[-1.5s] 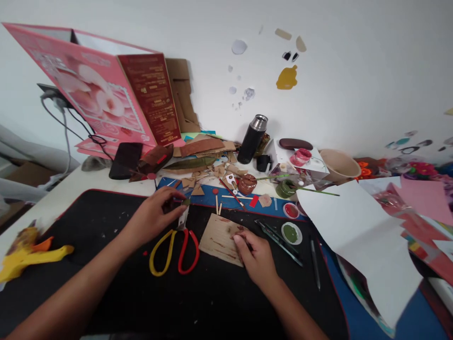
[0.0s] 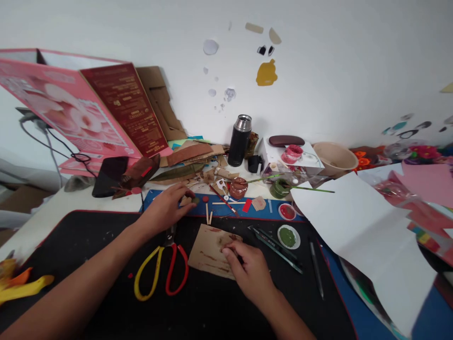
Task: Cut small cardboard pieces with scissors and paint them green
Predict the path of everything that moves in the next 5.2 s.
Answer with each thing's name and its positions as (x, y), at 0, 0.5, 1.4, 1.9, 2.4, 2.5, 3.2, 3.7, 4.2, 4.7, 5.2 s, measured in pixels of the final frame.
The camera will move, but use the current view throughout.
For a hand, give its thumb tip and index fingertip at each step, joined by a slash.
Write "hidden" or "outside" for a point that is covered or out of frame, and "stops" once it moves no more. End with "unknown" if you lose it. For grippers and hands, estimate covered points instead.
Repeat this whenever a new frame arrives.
small green-painted cardboard piece: (195, 199) (191, 165) (211, 148) (214, 148) (214, 148) (214, 147) (215, 148) (215, 149) (216, 149) stops
left hand: (196, 201)/(194, 198) (195, 170)/(193, 167) (212, 153)/(211, 152) (216, 152)/(214, 150) (214, 150)/(214, 148) (214, 150)/(214, 147) (216, 151)/(215, 151) (218, 152)/(216, 153) (215, 151)/(216, 151) (215, 148)/(215, 150) (214, 141)/(208, 152)
right hand: (226, 249)/(222, 258) (224, 252)/(221, 260) (221, 254)/(218, 259) (219, 258)/(217, 261) (220, 257)/(218, 261) (220, 256)/(218, 261) (218, 258)/(217, 261) (218, 261)/(217, 263) (219, 262)/(217, 263) (219, 260)/(217, 262) (221, 258)/(218, 261)

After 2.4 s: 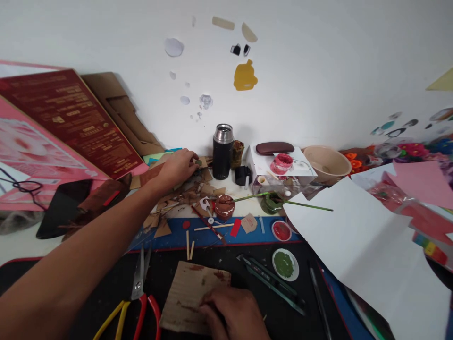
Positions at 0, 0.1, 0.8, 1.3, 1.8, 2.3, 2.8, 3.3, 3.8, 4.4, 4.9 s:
paint-stained cardboard sheet: (195, 298) (195, 298) (195, 298) (195, 298) (195, 298) (195, 298) (195, 298) (195, 308) (199, 306) (198, 304) (198, 301)
left hand: (196, 164)/(197, 161) (196, 164)/(197, 160) (199, 165)/(198, 165) (201, 166)/(199, 166) (198, 164)/(200, 164) (197, 162)/(198, 164) (190, 158)/(186, 170) (167, 273)/(175, 246) (170, 328)/(180, 307) (178, 324)/(191, 285) (178, 323)/(190, 289)
right hand: (203, 308)/(201, 312) (202, 307)/(201, 312) (201, 310)/(200, 312) (201, 313)/(200, 315) (202, 314)/(200, 316) (202, 313)/(200, 314) (204, 310)/(201, 314) (219, 306)/(213, 313) (231, 290)/(223, 286) (229, 289)/(221, 287) (225, 286)/(219, 288)

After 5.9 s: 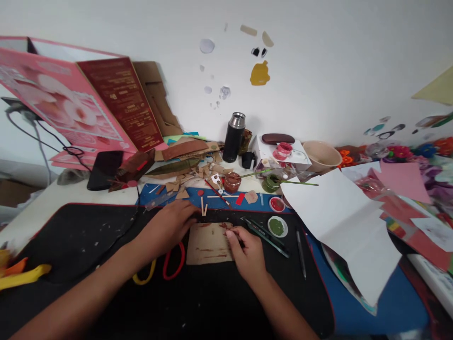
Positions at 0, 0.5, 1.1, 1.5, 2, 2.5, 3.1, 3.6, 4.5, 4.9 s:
short wooden stick: (202, 206) (203, 208) (204, 210) (203, 205) (204, 208) (204, 213) (203, 210) (202, 213) (191, 208) (190, 209)
short wooden stick: (205, 210) (205, 210) (207, 210) (205, 205) (207, 210) (205, 218) (204, 215) (204, 217) (198, 210) (196, 212)
left hand: (192, 219)/(200, 216) (201, 210)/(208, 209) (198, 206)/(201, 207) (200, 203)/(203, 205) (208, 215)/(207, 217) (207, 221)/(207, 224) (203, 216)/(206, 222) (204, 220)/(205, 226) (197, 208)/(198, 207) (198, 209)/(197, 208)
right hand: (228, 232)/(224, 237) (227, 232)/(223, 238) (227, 231)/(223, 238) (229, 231)/(224, 236) (223, 220)/(219, 227) (206, 207)/(207, 214) (205, 205)/(208, 213) (203, 207)/(205, 213) (202, 211)/(203, 216) (198, 216)/(200, 221)

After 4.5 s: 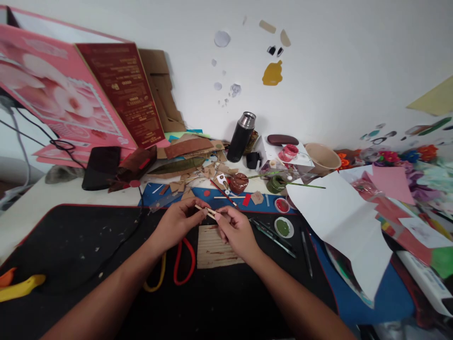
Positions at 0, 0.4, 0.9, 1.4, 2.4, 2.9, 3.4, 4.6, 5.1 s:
short wooden stick: (203, 211) (203, 211) (206, 218) (206, 212) (202, 198) (205, 201) (200, 194) hidden hidden
short wooden stick: (211, 212) (210, 215) (210, 219) (212, 223) (221, 209) stops
left hand: (210, 211)/(209, 209) (212, 212)/(209, 211) (210, 209)/(208, 208) (217, 219)/(213, 221) (199, 197)/(197, 196) (206, 202)/(208, 198) (204, 198)/(201, 201) (192, 157)/(196, 138) (188, 155)/(187, 143)
right hand: (215, 214)/(214, 218) (211, 219)/(211, 224) (210, 223)/(210, 231) (211, 224)/(210, 231) (223, 214)/(225, 215) (224, 211)/(226, 213) (223, 211)/(226, 213) (228, 234)/(225, 241) (229, 229)/(225, 238)

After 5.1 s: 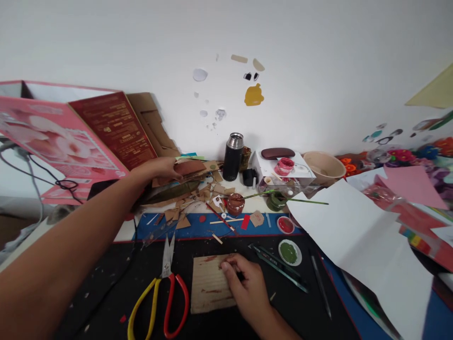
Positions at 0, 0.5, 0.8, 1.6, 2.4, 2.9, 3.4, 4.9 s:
short wooden stick: hidden hidden hidden (184, 204) (192, 213) (194, 214) (200, 217) (200, 219)
brown-tipped green paintbrush: (256, 195) (256, 195) (256, 195) (256, 195) (255, 190) (258, 186) (257, 189) (262, 202)
right hand: (224, 263)/(221, 273) (221, 264)/(219, 274) (221, 264)/(219, 274) (241, 234)/(238, 241) (258, 183)/(259, 193) (255, 183)/(258, 193) (247, 188)/(251, 195) (264, 199)/(260, 210)

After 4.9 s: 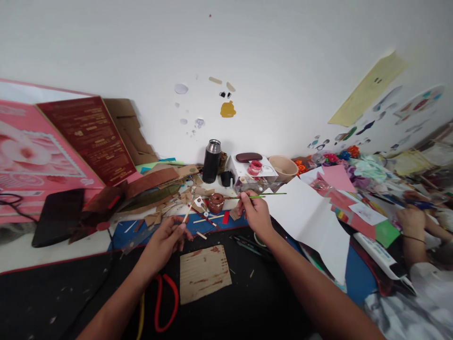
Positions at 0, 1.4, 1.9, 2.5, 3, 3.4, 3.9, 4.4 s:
right hand: (240, 192)/(238, 202) (240, 197)/(237, 207) (241, 195)/(237, 205) (242, 193)/(238, 203) (244, 193)/(239, 202) (243, 193)/(238, 202) (240, 199)/(235, 208) (240, 200)/(237, 211)

